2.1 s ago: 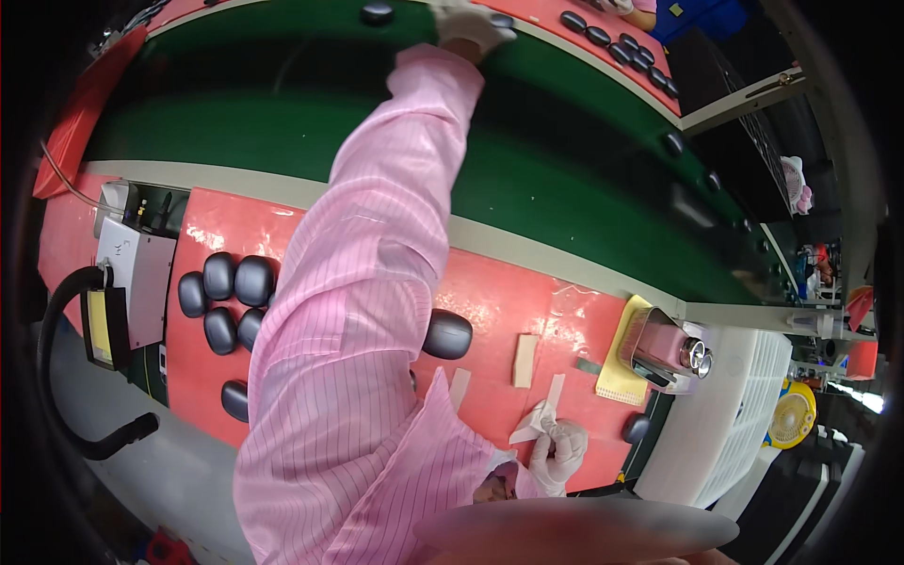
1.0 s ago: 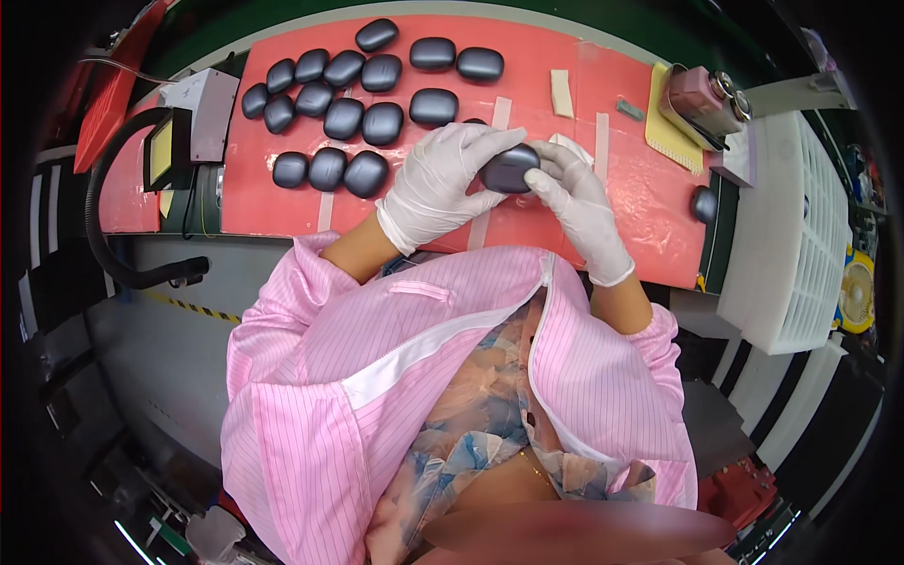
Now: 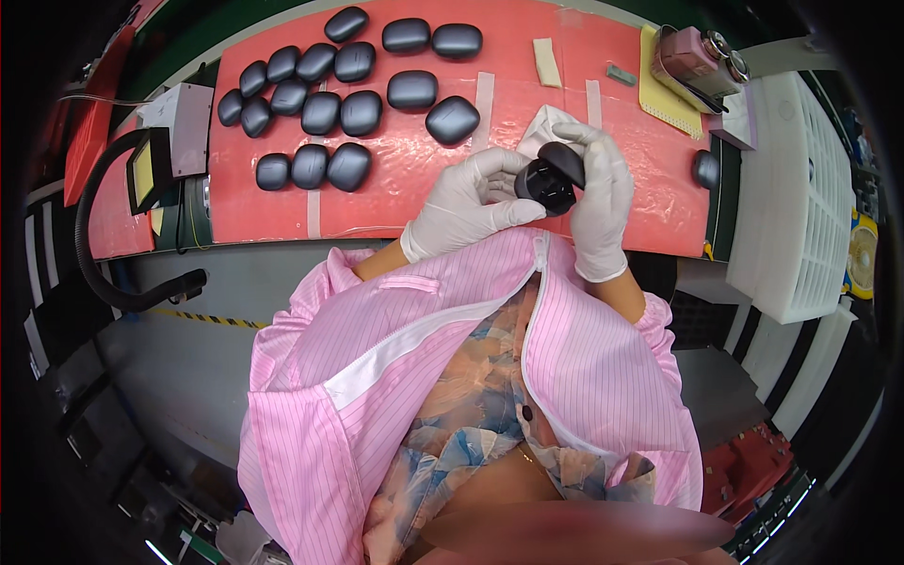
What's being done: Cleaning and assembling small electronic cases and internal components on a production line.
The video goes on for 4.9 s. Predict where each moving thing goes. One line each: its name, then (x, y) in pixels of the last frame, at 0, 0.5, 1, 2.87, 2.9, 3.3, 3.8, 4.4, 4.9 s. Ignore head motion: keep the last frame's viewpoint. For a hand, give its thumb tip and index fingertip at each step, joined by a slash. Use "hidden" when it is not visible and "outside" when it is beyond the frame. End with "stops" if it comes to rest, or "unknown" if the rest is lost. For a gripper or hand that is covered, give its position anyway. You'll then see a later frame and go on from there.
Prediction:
dark gray earbud charging case: (549, 179) (320, 272) (235, 262) (457, 149) (461, 149) (461, 154) (443, 146) (447, 139) (455, 141)
white wiping cloth: (547, 129) (524, 135) (535, 157) (508, 136) (500, 139) (492, 202) (488, 146) (494, 153) (474, 179)
left hand: (533, 213)/(531, 165) (289, 285)/(365, 259) (243, 247)/(233, 256) (439, 142)/(478, 101) (445, 143)/(479, 101) (411, 154)/(493, 105) (366, 145)/(474, 89) (377, 103)/(463, 92) (394, 107)/(474, 107)
right hand: (585, 148)/(558, 137) (543, 143)/(539, 130) (561, 168)/(549, 147) (517, 163)/(512, 138) (508, 166)/(507, 140) (518, 206)/(500, 204) (500, 172)/(485, 148) (516, 170)/(491, 152) (501, 188)/(470, 178)

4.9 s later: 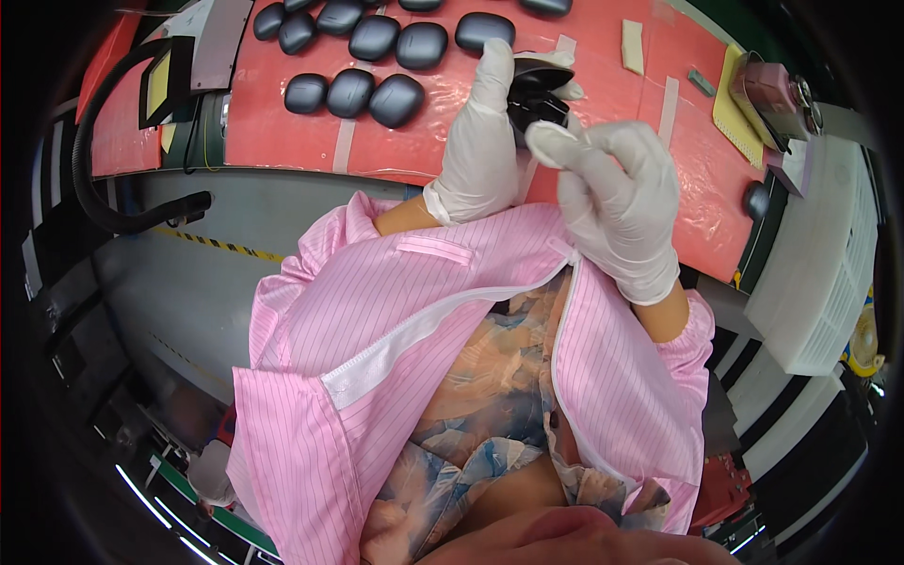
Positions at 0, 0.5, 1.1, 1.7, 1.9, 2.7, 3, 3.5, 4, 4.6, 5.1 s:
dark gray earbud charging case: (537, 97) (542, 90) (556, 101) (527, 144) (535, 139) (531, 145) (533, 148) (530, 144) (307, 196) (274, 185) (417, 118)
white wiping cloth: (551, 144) (533, 138) (625, 170) (628, 170) (630, 171) (630, 171) (630, 171) (630, 171) (592, 165) (528, 132) (445, 142)
beige cleaning strip: (633, 47) (633, 47) (633, 47) (548, 143) (530, 166) (533, 178) (534, 182) (664, 85) (692, 93) stops
left hand: (477, 40)/(564, 67) (490, 48)/(566, 58) (497, 41)/(578, 62) (474, 93)/(546, 119) (488, 101)/(552, 123) (481, 105)/(552, 123) (488, 109)/(556, 129) (469, 87)/(559, 120) (274, 181)/(318, 170) (232, 193)/(259, 154) (341, 91)/(438, 60)
right hand: (574, 162)/(548, 142) (557, 153)/(543, 141) (645, 161)/(641, 139) (566, 151)/(565, 132) (542, 178)/(539, 164) (538, 184)/(531, 175) (537, 187)/(533, 176) (675, 88)/(683, 78) (623, 172)/(613, 149) (585, 143)/(573, 118) (519, 147)/(483, 131)

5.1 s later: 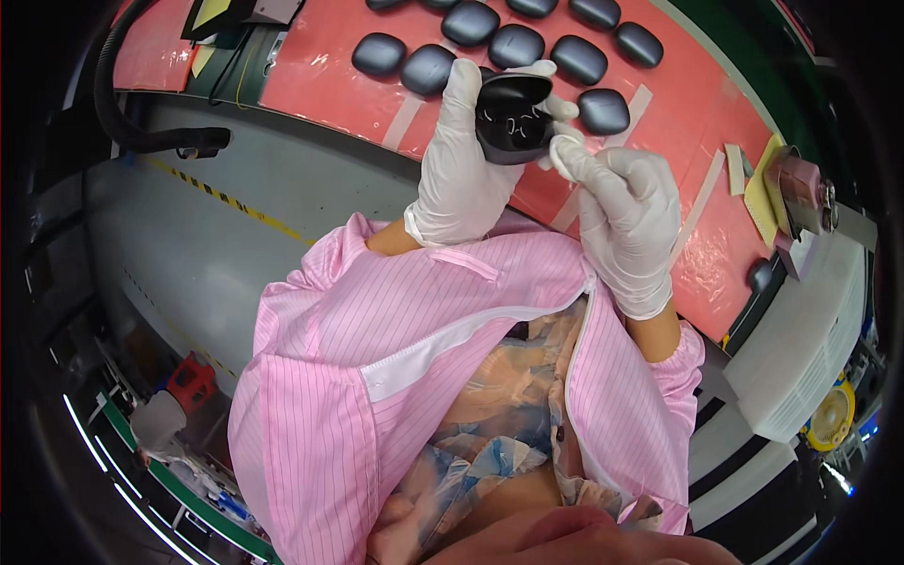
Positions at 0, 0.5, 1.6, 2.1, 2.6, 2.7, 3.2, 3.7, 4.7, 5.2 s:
dark gray earbud charging case: (513, 119) (576, 128) (595, 155) (626, 192) (613, 181) (609, 171) (609, 160) (611, 136) (599, 165) (613, 198)
white wiping cloth: (566, 155) (574, 174) (662, 177) (673, 197) (644, 193) (661, 191) (613, 177) (674, 188) (667, 194) (693, 217)
left hand: (449, 63)/(547, 71) (521, 99)/(601, 94) (571, 74)/(628, 137) (615, 164)/(670, 179) (612, 144)/(647, 159) (603, 126)/(639, 151) (599, 136)/(623, 139) (608, 116)/(641, 98) (592, 97)/(641, 154) (606, 110)/(656, 171)
right hand: (591, 177)/(570, 153) (575, 195)/(565, 168) (662, 196)/(657, 183) (668, 205)/(666, 192) (646, 220)/(640, 190) (653, 216)/(648, 193) (602, 201)/(595, 173) (669, 212)/(671, 189) (653, 215)/(665, 192) (685, 230)/(692, 218)

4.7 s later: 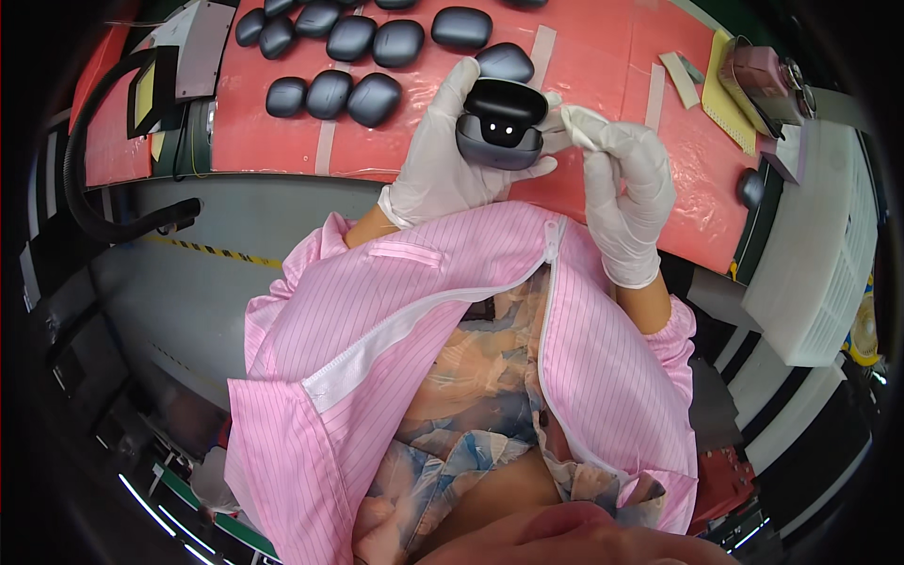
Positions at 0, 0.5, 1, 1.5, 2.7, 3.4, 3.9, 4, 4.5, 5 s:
dark gray earbud charging case: (501, 124) (515, 153) (514, 157) (534, 155) (527, 144) (546, 138) (553, 138) (550, 137) (552, 132) (572, 127)
white wiping cloth: (583, 127) (626, 143) (626, 147) (543, 113) (643, 132) stops
black tweezers: (749, 107) (749, 107) (749, 107) (749, 107) (749, 107) (759, 122) (741, 185) (757, 189) (767, 167) (772, 178)
left hand: (469, 60)/(544, 95) (463, 69)/(564, 108) (470, 117)/(573, 114) (512, 75)/(566, 138) (503, 81)/(561, 136) (533, 79)/(583, 126) (544, 80)/(588, 129) (537, 80)/(585, 129) (540, 75)/(592, 130) (585, 75)/(597, 138)
right hand: (582, 155)/(575, 125) (623, 159)/(622, 143) (622, 161)/(619, 148) (561, 129)/(548, 116) (671, 153)/(667, 120) (777, 145)/(781, 132) (731, 181)/(737, 174) (747, 177)/(752, 170) (764, 155)/(763, 152) (766, 169)/(772, 160)

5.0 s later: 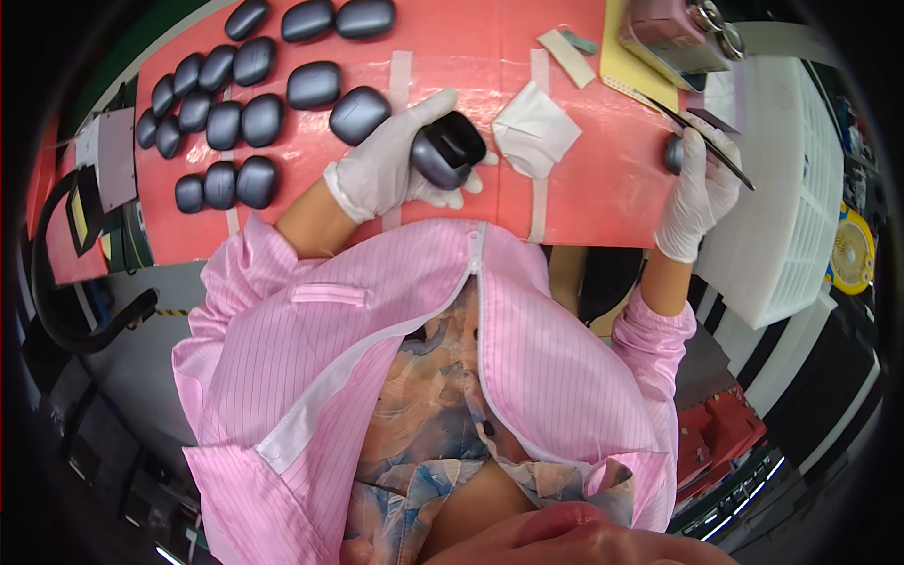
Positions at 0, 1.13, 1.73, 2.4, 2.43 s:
dark gray earbud charging case: (448, 150) (451, 165) (451, 166) (412, 129) (393, 115)
black tweezers: (699, 140) (523, 172) (508, 203) (711, 95) (700, 88)
left hand: (449, 89)/(479, 152) (449, 104)/(484, 165) (451, 101)/(481, 162) (373, 120)/(455, 114) (357, 106)/(440, 85)
right hand: (689, 132)/(694, 120) (511, 181)/(509, 164) (508, 194)/(501, 177) (690, 88)/(684, 76) (689, 89)/(686, 77)

